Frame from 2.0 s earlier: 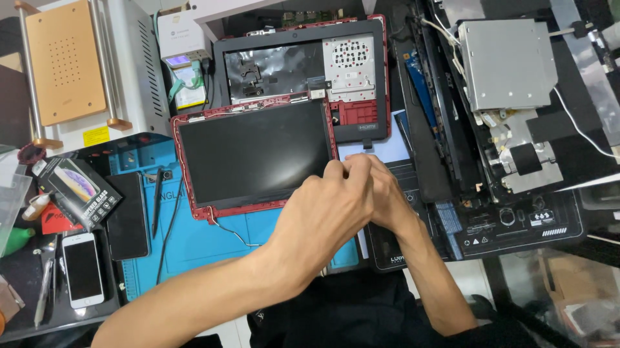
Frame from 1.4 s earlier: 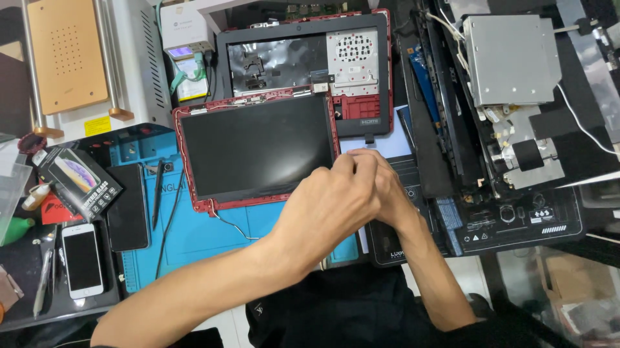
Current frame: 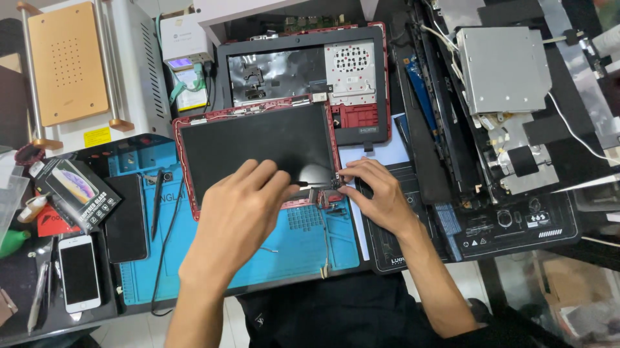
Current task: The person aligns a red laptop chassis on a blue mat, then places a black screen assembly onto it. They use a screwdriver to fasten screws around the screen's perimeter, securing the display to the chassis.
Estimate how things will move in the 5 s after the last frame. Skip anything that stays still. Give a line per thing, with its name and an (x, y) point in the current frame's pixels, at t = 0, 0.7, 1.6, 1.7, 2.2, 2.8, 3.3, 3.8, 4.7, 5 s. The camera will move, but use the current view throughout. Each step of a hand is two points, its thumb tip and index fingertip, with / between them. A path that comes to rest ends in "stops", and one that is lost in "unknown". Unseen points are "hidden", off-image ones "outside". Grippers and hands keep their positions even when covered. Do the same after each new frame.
small black screwdriver: (306, 186) (294, 192) (287, 210) (287, 209) hidden hidden hidden hidden hidden hidden
left hand: (295, 194)/(280, 192) (277, 196)/(274, 188) (268, 227)/(272, 210) (267, 230)/(275, 209) (298, 231)/(297, 223) (312, 224)/(310, 225) (321, 221)/(318, 215) (317, 219)/(318, 211) (328, 215)/(330, 198) (325, 216)/(324, 199)
right hand: (343, 191)/(343, 171) (345, 190)/(336, 173) (336, 202)/(327, 183) (334, 202)/(326, 182) (335, 202)/(328, 186) (338, 200)/(330, 190) (336, 202)/(329, 190) (339, 200)/(328, 189) (335, 199)/(333, 190) (336, 198)/(336, 189)

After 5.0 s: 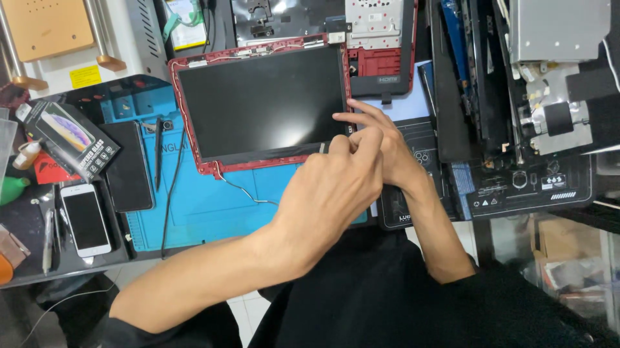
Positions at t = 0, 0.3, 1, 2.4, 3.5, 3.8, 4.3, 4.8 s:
small black screwdriver: hidden hidden hidden hidden hidden (304, 146) (293, 151) (300, 150)
left hand: (343, 172)/(343, 152) (346, 167)/(339, 159) (346, 172)/(344, 154) (337, 171)/(346, 157) (319, 169)/(328, 149) (295, 155)/(274, 159) (270, 161)/(267, 151) (281, 161)/(278, 154)

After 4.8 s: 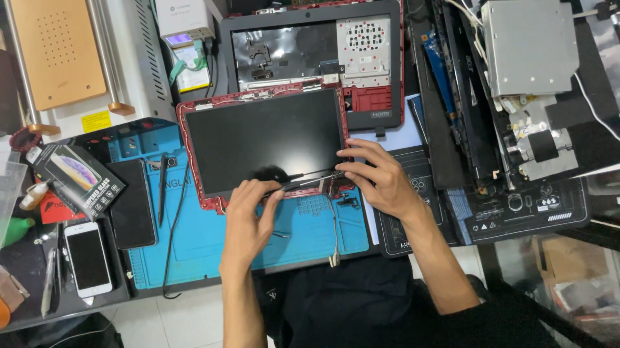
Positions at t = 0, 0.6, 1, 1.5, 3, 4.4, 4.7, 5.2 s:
small black screwdriver: (298, 184) (308, 202) (318, 199) hidden hidden hidden hidden hidden
left hand: (281, 195)/(278, 189) (303, 212)/(294, 205) (308, 215)/(304, 205) (303, 221)/(311, 206) (364, 215)/(362, 205) (360, 205)/(360, 188) (357, 205)/(350, 199) (354, 204)/(359, 188)
right hand: (349, 176)/(339, 168) (355, 189)/(339, 168) (355, 188)/(348, 172) (355, 187)/(352, 171) (356, 193)/(353, 170) (354, 189)/(355, 175) stops

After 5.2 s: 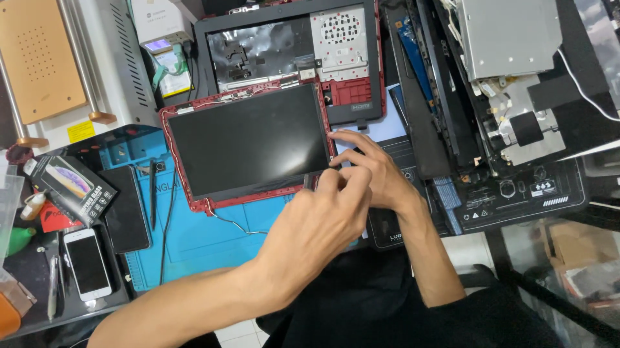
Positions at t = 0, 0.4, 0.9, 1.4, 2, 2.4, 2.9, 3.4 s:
small black screwdriver: hidden hidden hidden hidden hidden hidden (315, 176) (288, 188)
left hand: (332, 202)/(336, 185) (322, 199)/(326, 180) (321, 204)/(328, 181) (323, 204)/(327, 187) (322, 205)/(317, 200) (317, 199)/(310, 200) (279, 211)/(294, 190) (261, 204)/(255, 197)

